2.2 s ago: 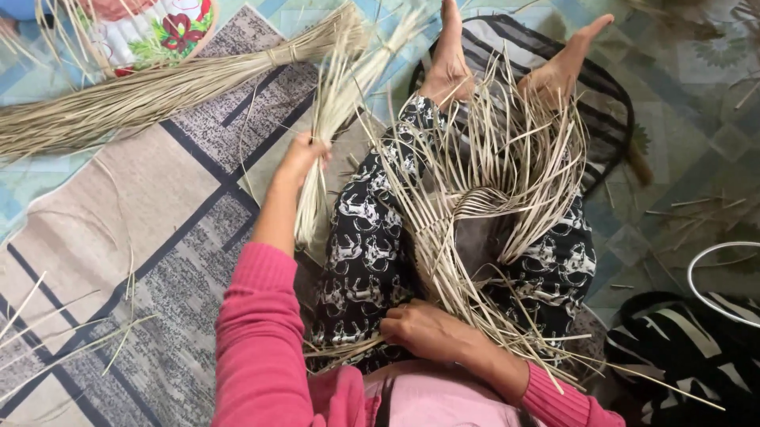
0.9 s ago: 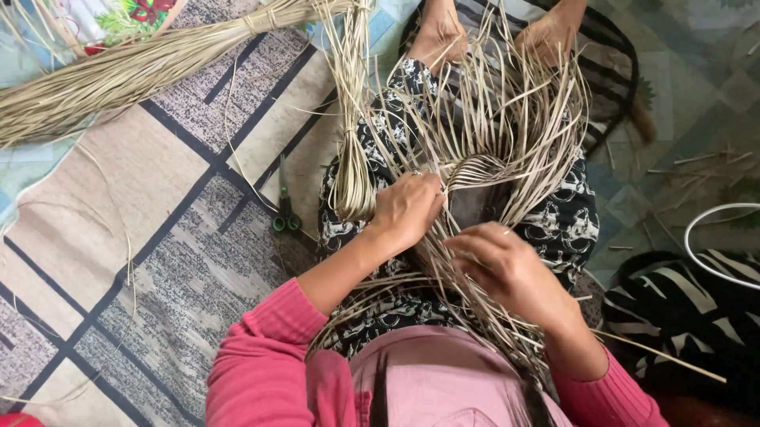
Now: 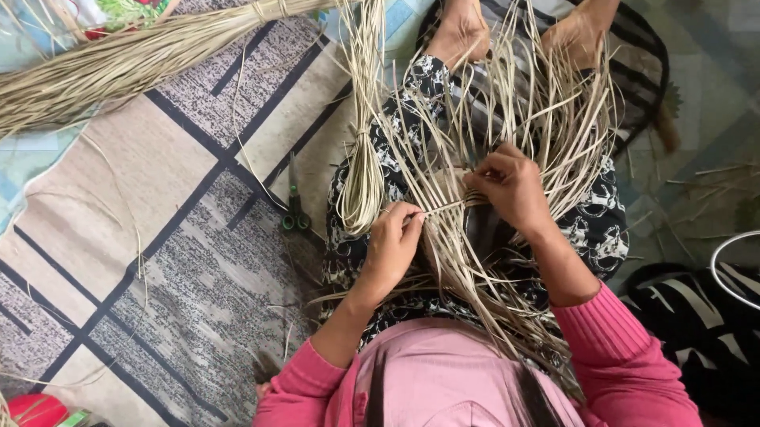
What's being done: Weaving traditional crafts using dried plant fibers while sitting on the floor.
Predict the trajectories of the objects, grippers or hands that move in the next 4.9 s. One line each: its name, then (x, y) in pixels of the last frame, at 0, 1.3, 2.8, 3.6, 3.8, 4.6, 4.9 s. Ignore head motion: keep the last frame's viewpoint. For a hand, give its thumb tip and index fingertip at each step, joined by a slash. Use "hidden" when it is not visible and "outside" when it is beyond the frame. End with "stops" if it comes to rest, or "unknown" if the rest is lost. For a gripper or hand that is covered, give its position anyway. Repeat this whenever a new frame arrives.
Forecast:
partly woven fiber basket: (473, 208) (473, 213) (468, 223) (470, 220) (470, 202) (472, 211) (473, 208)
left hand: (421, 218)/(421, 214) (428, 216)/(429, 219) (437, 222)/(433, 221) (428, 215)/(430, 217) (428, 216)/(429, 216) (429, 228)/(431, 224) (428, 224)/(432, 223)
right hand: (464, 184)/(472, 182) (490, 185)/(498, 174) (451, 203)/(447, 186) (438, 218)/(442, 210) (454, 253)/(443, 242) (439, 222)/(438, 216) (442, 239)/(436, 232)

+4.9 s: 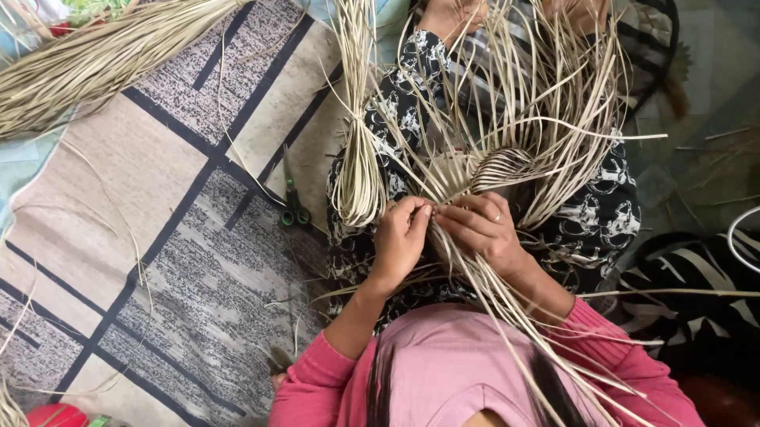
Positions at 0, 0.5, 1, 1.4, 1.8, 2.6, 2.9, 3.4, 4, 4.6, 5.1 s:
partly woven fiber basket: (475, 192) (476, 193) (476, 216) (475, 211) (473, 214) (473, 213) (471, 212) (471, 214) (477, 211) (476, 197) (474, 200)
left hand: (427, 211)/(431, 209) (435, 209)/(437, 208) (436, 210)/(435, 218) (440, 211)/(430, 215) (442, 208)/(428, 209) (435, 196)/(432, 208) (444, 199)/(438, 210) (441, 199)/(436, 207) (449, 200)/(446, 206) (430, 192)/(433, 200) (443, 192)/(443, 195)
right hand: (442, 231)/(436, 222) (443, 217)/(435, 211) (434, 214)/(431, 197) (430, 199)/(432, 190) (420, 193)/(431, 190) (444, 202)/(440, 204) (427, 186)/(432, 181) (431, 187)/(440, 184) (431, 184)/(443, 183) (448, 215)/(444, 199) (433, 190)/(441, 181)

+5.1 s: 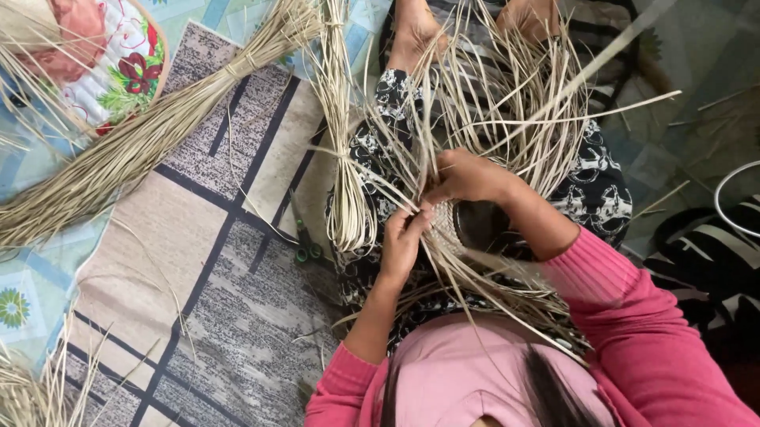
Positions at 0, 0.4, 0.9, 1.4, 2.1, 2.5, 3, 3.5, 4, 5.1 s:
left hand: (432, 210)/(434, 213) (434, 201)/(438, 204) (450, 205)/(447, 215) (433, 195)/(438, 205) (446, 196)/(445, 205) (434, 200)/(435, 199) (440, 197)/(442, 198) (435, 195)/(437, 190) (443, 194)/(442, 190) (448, 199)/(445, 195)
right hand: (423, 210)/(430, 200) (438, 211)/(452, 211) (431, 193)/(433, 185) (433, 199)/(445, 193) (437, 192)/(434, 179) (442, 199)/(445, 192) (434, 184)/(435, 178) (443, 198)/(444, 193) (440, 171)/(444, 169) (446, 183)/(445, 180)

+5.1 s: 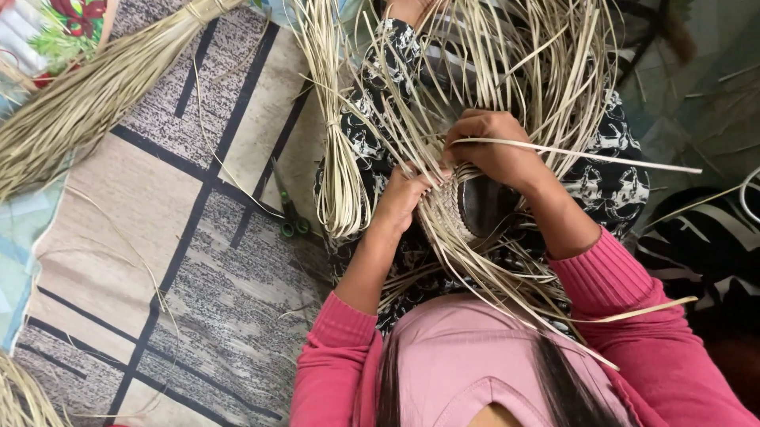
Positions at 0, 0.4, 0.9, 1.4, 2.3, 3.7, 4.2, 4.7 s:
partly woven fiber basket: (469, 196) (469, 197) (472, 192) (489, 178) (486, 191) (481, 163) (476, 175) (465, 216)
left hand: (447, 172)/(443, 167) (448, 171)/(444, 168) (434, 164)/(427, 152) (447, 159)/(433, 152) (455, 171)/(448, 158) (454, 153)/(446, 146) (451, 137)/(442, 120) outside
right hand: (446, 155)/(445, 152) (444, 147)/(444, 143) (455, 155)/(446, 151) (456, 276)/(440, 232) (475, 175)/(473, 174) (450, 5)/outside (455, 155)/(461, 132) (443, 181)/(446, 175)

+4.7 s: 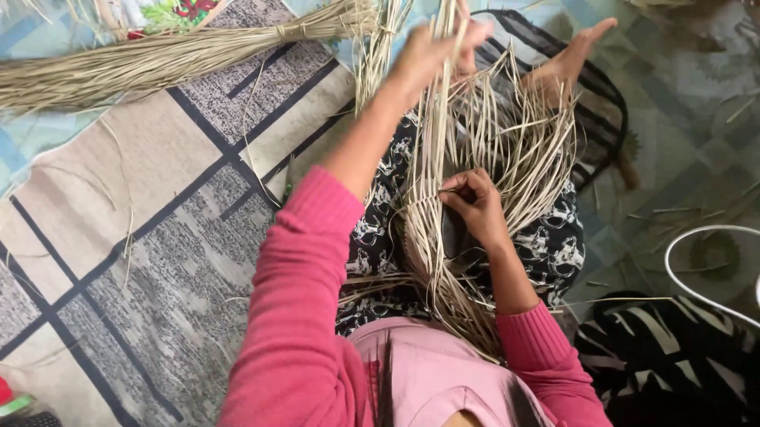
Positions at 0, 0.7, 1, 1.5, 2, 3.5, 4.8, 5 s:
small looped bundle of dried fibers: (373, 71) (373, 71) (373, 71) (373, 71) (373, 71) (373, 71) (408, 100) (410, 97)
partly woven fiber basket: (451, 219) (474, 209) (473, 215) (476, 214) (477, 215) (471, 222) (486, 231) (486, 231)
single dried fiber strip: hidden hidden hidden hidden hidden hidden (395, 257) (531, 313)
left hand: (474, 31)/(477, 28) (379, 181)/(391, 175) (427, 204)/(433, 197) (431, 128)/(430, 108) (437, 201)/(435, 203) (392, 200)/(391, 194) (409, 179)/(413, 164) (404, 170)/(402, 152)
right hand: (442, 195)/(446, 191) (438, 262)/(445, 244) (438, 298)/(448, 287) (442, 298)/(442, 290) (447, 290)/(449, 280) (465, 316)/(457, 287) (421, 317)/(425, 323) (607, 352)/(610, 353)

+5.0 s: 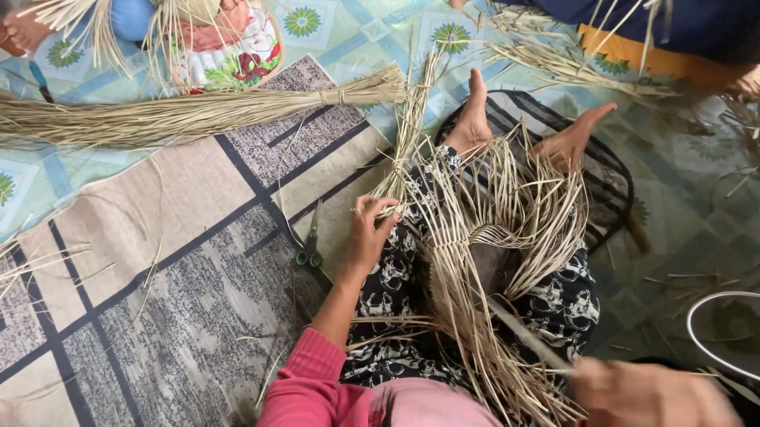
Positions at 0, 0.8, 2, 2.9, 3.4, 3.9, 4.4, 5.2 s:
single dried fiber strip: (522, 332) (462, 346) (516, 254) (481, 262) (440, 242) (429, 233) (446, 242) (425, 250)
left hand: (397, 215)/(395, 199) (442, 360)/(437, 374) (491, 258)/(491, 247) (411, 282)/(421, 284) (419, 244)/(425, 253) (379, 242)/(386, 245) (424, 253)/(434, 245) (390, 278)/(384, 277)
right hand: (595, 361)/(599, 365) (486, 340)/(473, 327) (515, 281)/(512, 287) (556, 249)/(542, 250) (456, 253)/(455, 223) (483, 235)/(480, 231) (468, 246)/(467, 242) (466, 242)/(469, 235)

